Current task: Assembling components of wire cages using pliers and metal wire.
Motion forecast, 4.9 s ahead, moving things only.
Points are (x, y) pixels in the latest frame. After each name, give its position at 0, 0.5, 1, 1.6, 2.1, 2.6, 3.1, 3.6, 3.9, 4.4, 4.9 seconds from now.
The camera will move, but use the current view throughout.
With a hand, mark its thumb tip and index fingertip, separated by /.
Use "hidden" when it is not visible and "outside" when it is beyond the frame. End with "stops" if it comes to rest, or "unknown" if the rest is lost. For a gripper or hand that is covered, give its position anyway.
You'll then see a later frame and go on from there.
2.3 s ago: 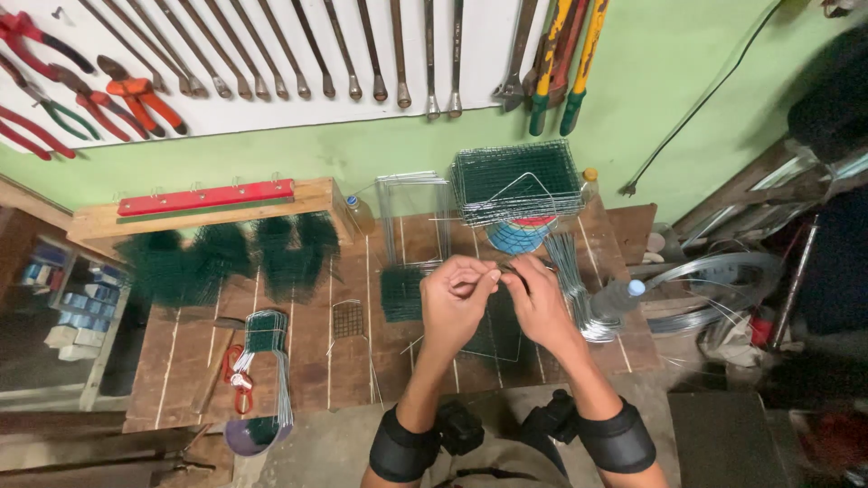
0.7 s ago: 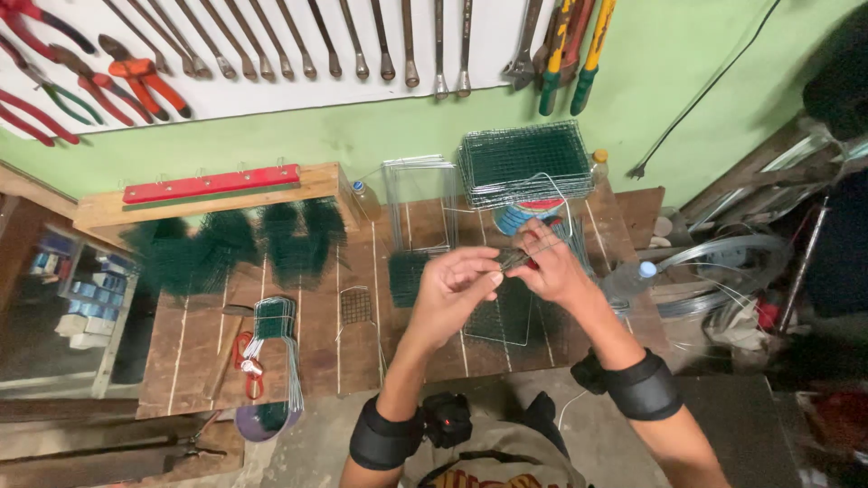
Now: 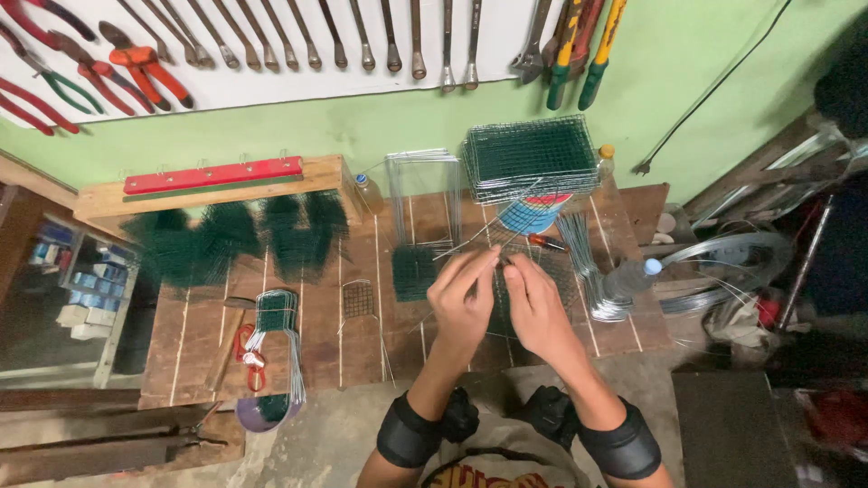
bent wire frame with green mesh panel: (499, 233) (493, 240) (514, 229) (525, 237) (540, 244) (555, 254) (520, 223) (518, 232) (504, 210) (503, 208) (509, 214)
red and black handled pliers: hidden hidden hidden (524, 261) (534, 251) (537, 242) (561, 238) (589, 216) (571, 236) (580, 231) (577, 242)
left hand: (489, 259)/(492, 246) (481, 264)/(488, 248) (493, 270)/(490, 246) (501, 274)/(501, 255) (501, 284)/(505, 254) (508, 293)/(516, 262) (493, 268)/(495, 257) (476, 264)/(477, 258) (496, 244)/(468, 206) (514, 230)/(505, 207) (517, 237)/(508, 216)
right hand: (511, 269)/(508, 263) (505, 270)/(504, 275) (511, 270)/(510, 264) (517, 270)/(515, 244) (517, 283)/(526, 260) (530, 291)/(533, 261) (537, 234)/(542, 229) (562, 206)/(561, 211) (545, 222)/(544, 219) (558, 254)/(543, 226) (546, 248)/(546, 231)

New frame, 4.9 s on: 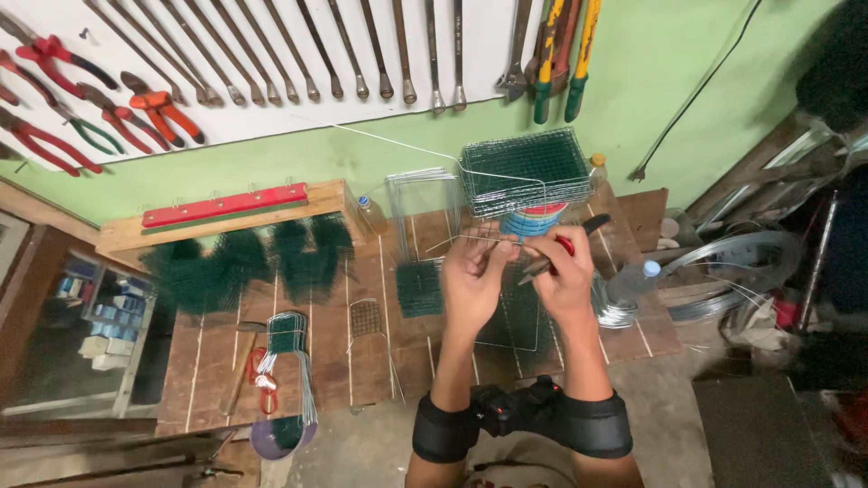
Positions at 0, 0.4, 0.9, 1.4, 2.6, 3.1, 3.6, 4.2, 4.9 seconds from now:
bent wire frame with green mesh panel: (496, 224) (494, 228) (489, 232) (485, 234) (482, 236) (475, 248) (464, 243) (462, 243) (464, 257)
red and black handled pliers: (563, 247) (559, 252) (559, 255) (566, 255) (546, 256) (539, 258) hidden hidden hidden
left hand: (505, 245)/(496, 226) (506, 251)/(498, 234) (500, 255)/(492, 252) (507, 256)/(499, 254) (502, 267)/(502, 258) (499, 271)/(483, 272) (483, 258)/(482, 244) stops
right hand: (534, 254)/(532, 238) (529, 255)/(530, 247) (534, 269)/(527, 250) (534, 257)/(534, 243) (519, 259)/(523, 263) (514, 262)/(516, 265) (514, 265)/(502, 257) (505, 269)/(501, 263) (505, 264)/(504, 291)

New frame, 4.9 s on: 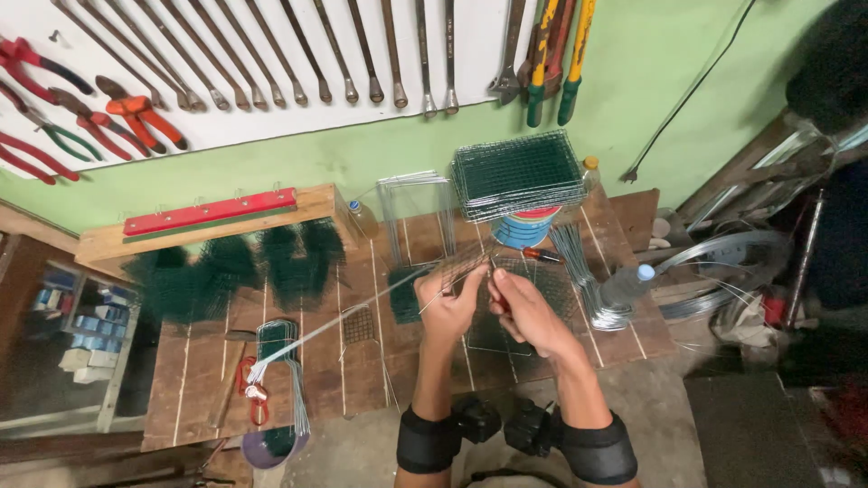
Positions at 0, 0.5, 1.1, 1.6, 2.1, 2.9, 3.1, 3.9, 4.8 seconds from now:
bent wire frame with green mesh panel: (458, 264) (455, 263) (474, 257) (478, 256) (458, 253) (457, 274) (458, 274) (471, 259) (483, 266)
red and black handled pliers: hidden hidden (531, 265) (530, 267) hidden hidden hidden (551, 281) (538, 277)
left hand: (480, 267)/(479, 256) (473, 268)/(470, 259) (485, 275)/(484, 264) (490, 279)/(490, 265) (484, 274)/(477, 264) (482, 275)/(476, 264) (483, 274)/(479, 265) (493, 279)/(498, 284) (494, 286)/(496, 269)
right hand: (500, 271)/(499, 299) (494, 279)/(496, 286) (500, 283)/(510, 262) (503, 283)/(516, 270) (497, 277)/(514, 284) (499, 282)/(501, 310) (498, 283)/(503, 311) (509, 285)/(515, 268) (510, 296)/(511, 269)

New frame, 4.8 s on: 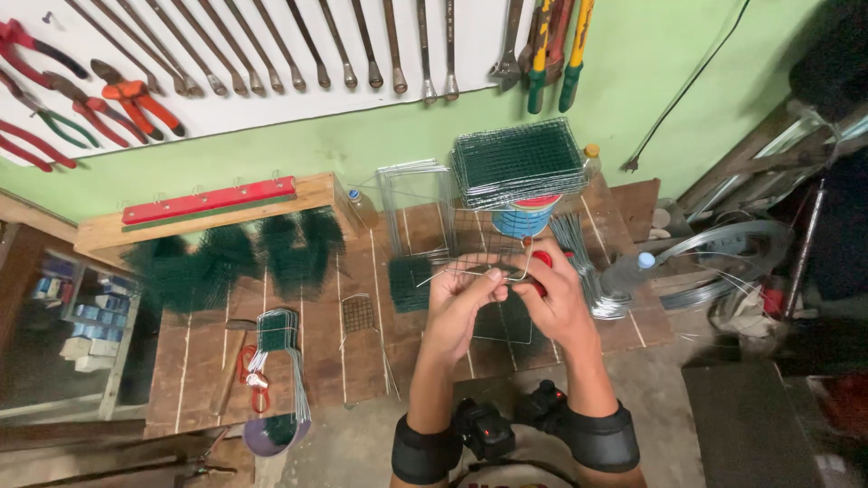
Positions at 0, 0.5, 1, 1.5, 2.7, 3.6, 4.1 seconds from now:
bent wire frame with green mesh panel: (483, 255) (486, 260) (487, 258) (486, 254) (474, 246) (508, 231) (492, 250)
red and black handled pliers: (538, 266) (544, 267) (542, 265) (541, 262) (522, 270) (571, 255) (558, 259)
left hand: (494, 274)/(496, 258) (494, 273)/(499, 259) (496, 272)/(501, 258) (496, 268)/(499, 252) (492, 264)/(495, 262) (472, 258)/(435, 223) (487, 279)/(476, 244)
right hand: (511, 285)/(511, 258) (508, 288)/(513, 254) (508, 290)/(513, 254) (510, 280)/(519, 255) (500, 270)/(511, 250) (549, 245)/(554, 260) (535, 254)/(540, 269)

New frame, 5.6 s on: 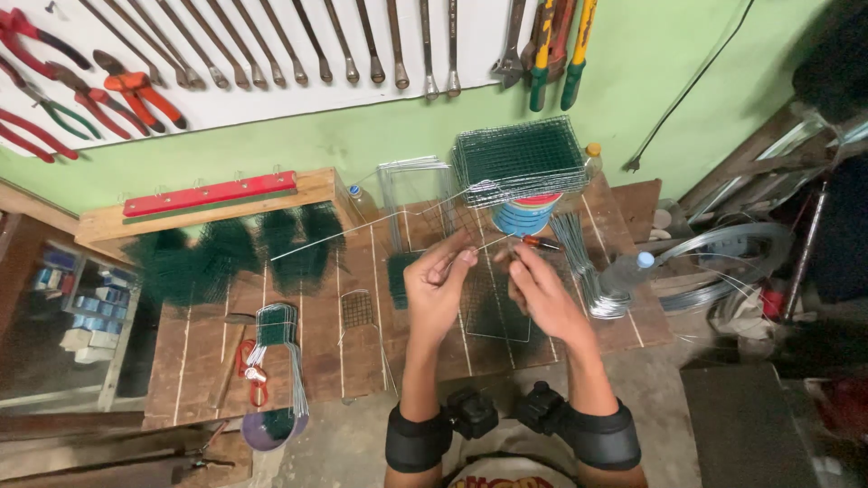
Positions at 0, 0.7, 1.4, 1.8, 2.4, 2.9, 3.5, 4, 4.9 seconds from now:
bent wire frame with green mesh panel: (472, 228) (470, 234) (476, 256) (481, 238) (498, 251) (488, 242) (481, 239) (495, 256) (488, 248)
red and black handled pliers: hidden hidden hidden (525, 254) (527, 267) (517, 274) (511, 274) (522, 272) (519, 277)
left hand: (469, 256)/(463, 234) (479, 259)/(475, 238) (474, 269)/(482, 257) (474, 266)/(472, 240) (485, 278)/(488, 252) (489, 271)/(487, 254) (475, 272)/(472, 245) (478, 283)/(485, 257) (491, 277)/(490, 257)
right hand: (513, 265)/(497, 262) (493, 264)/(488, 271) (494, 265)/(494, 291) (493, 275)/(497, 258) (501, 286)/(502, 265) (501, 276)/(500, 274) (493, 281)/(494, 263) (492, 297)/(501, 269) (501, 278)/(508, 278)

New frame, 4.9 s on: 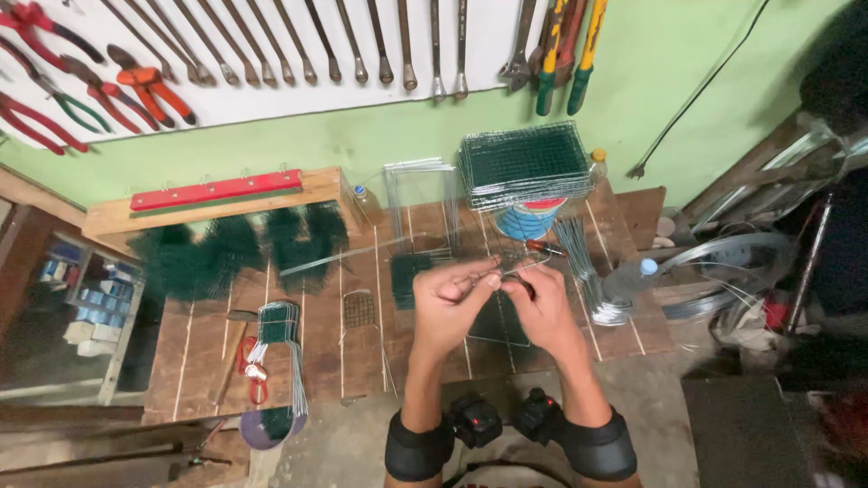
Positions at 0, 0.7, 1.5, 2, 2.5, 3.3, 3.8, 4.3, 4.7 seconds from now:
bent wire frame with green mesh panel: (491, 252) (474, 238) (519, 247) (546, 232) (603, 238) (611, 239) (598, 244) (599, 246) (593, 236)
red and black handled pliers: (521, 282) (527, 282) (583, 243) (649, 261) (643, 255) (637, 261) (630, 269) (652, 257) (636, 256)
left hand: (493, 281)/(493, 261) (482, 269)/(473, 248) (524, 282)/(507, 249) (538, 244)/(508, 217) (599, 239)/(577, 205) (613, 253)/(599, 216) (604, 252)/(594, 225) (598, 253)/(587, 239) (595, 246)/(587, 221)
right hand: (503, 283)/(510, 283) (499, 277)/(500, 270) (556, 254)/(555, 240) (624, 248)/(630, 232) (632, 242)/(619, 229) (640, 237)/(626, 236) (633, 243)/(617, 241) (636, 244)/(621, 249) (617, 251)/(606, 253)

